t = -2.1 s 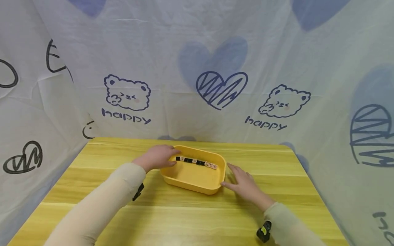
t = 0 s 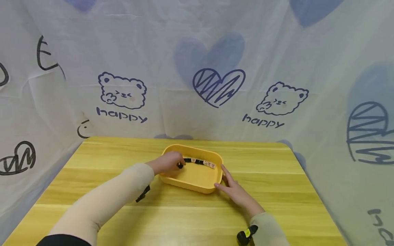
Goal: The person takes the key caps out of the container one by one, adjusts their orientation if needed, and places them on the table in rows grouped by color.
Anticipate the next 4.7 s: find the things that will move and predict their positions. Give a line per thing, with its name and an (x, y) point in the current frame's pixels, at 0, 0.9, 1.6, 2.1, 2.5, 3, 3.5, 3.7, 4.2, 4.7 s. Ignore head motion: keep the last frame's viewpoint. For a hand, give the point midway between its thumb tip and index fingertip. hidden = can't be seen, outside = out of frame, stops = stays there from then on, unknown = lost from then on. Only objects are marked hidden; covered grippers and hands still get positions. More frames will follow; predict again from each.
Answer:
black keycap: (180, 166) (192, 179) (196, 204) (198, 209) stops
left hand: (182, 165) (192, 177) (195, 202) (197, 207) (197, 208) (196, 201) (191, 177) (190, 170) (187, 164) (187, 162)

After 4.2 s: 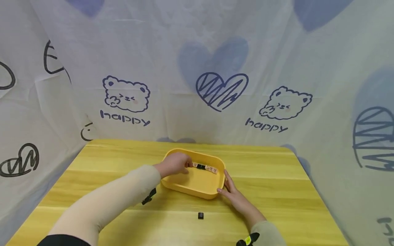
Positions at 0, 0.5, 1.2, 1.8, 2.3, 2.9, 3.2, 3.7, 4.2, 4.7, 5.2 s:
black keycap: (188, 164) (188, 165) (188, 173) (193, 174) (199, 175) (199, 188) (196, 201) (192, 208) (194, 214) stops
left hand: (189, 167) (190, 166) (188, 170) (194, 173) (199, 174) (199, 187) (196, 198) (192, 205) (193, 212) (194, 211) (193, 206)

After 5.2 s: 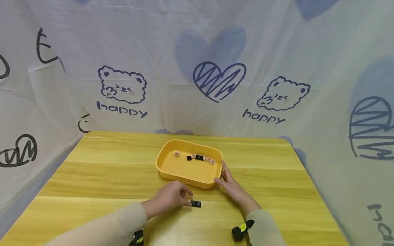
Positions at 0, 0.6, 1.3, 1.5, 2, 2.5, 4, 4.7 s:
black keycap: (189, 159) (189, 159) (189, 159) (189, 159) (189, 159) (189, 162) (188, 180) (186, 197)
left hand: (191, 197) (191, 175) (190, 158) (192, 159) (191, 160) (190, 162) (188, 177) (186, 194)

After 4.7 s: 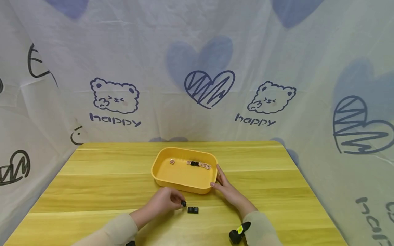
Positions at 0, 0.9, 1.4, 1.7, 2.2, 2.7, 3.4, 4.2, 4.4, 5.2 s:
black keycap: (193, 163) (193, 163) (193, 163) (193, 163) (193, 163) (193, 163) (193, 163) (193, 164) (192, 166) (188, 176)
left hand: (184, 200) (183, 206) (184, 206) (184, 207) (185, 198) (189, 176) (193, 164) (195, 166) (194, 166) (189, 175)

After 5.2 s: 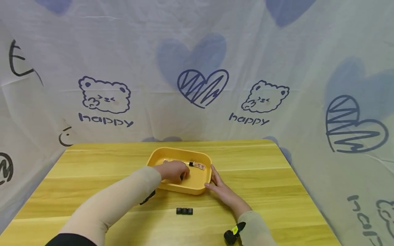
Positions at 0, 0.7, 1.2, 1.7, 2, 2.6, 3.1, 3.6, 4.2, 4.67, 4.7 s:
black keycap: (182, 176) (178, 174) (176, 181) (173, 196) (172, 206) (173, 210) stops
left hand: (183, 176) (181, 174) (177, 180) (174, 193) (172, 203) (172, 207) (174, 207) (178, 198) (187, 177) (190, 167) (190, 167)

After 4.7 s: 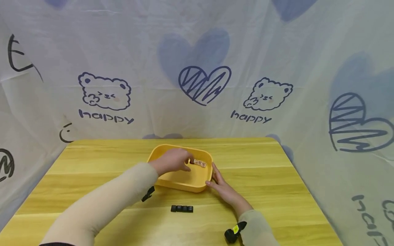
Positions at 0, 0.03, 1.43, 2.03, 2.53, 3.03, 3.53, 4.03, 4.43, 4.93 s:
black keycap: (192, 162) (192, 162) (190, 170) (192, 176) (192, 174) (188, 174) (176, 188) (169, 202) (167, 206) (167, 209)
left hand: (191, 166) (191, 165) (190, 169) (191, 176) (191, 173) (187, 173) (175, 186) (168, 198) (167, 202) (166, 204)

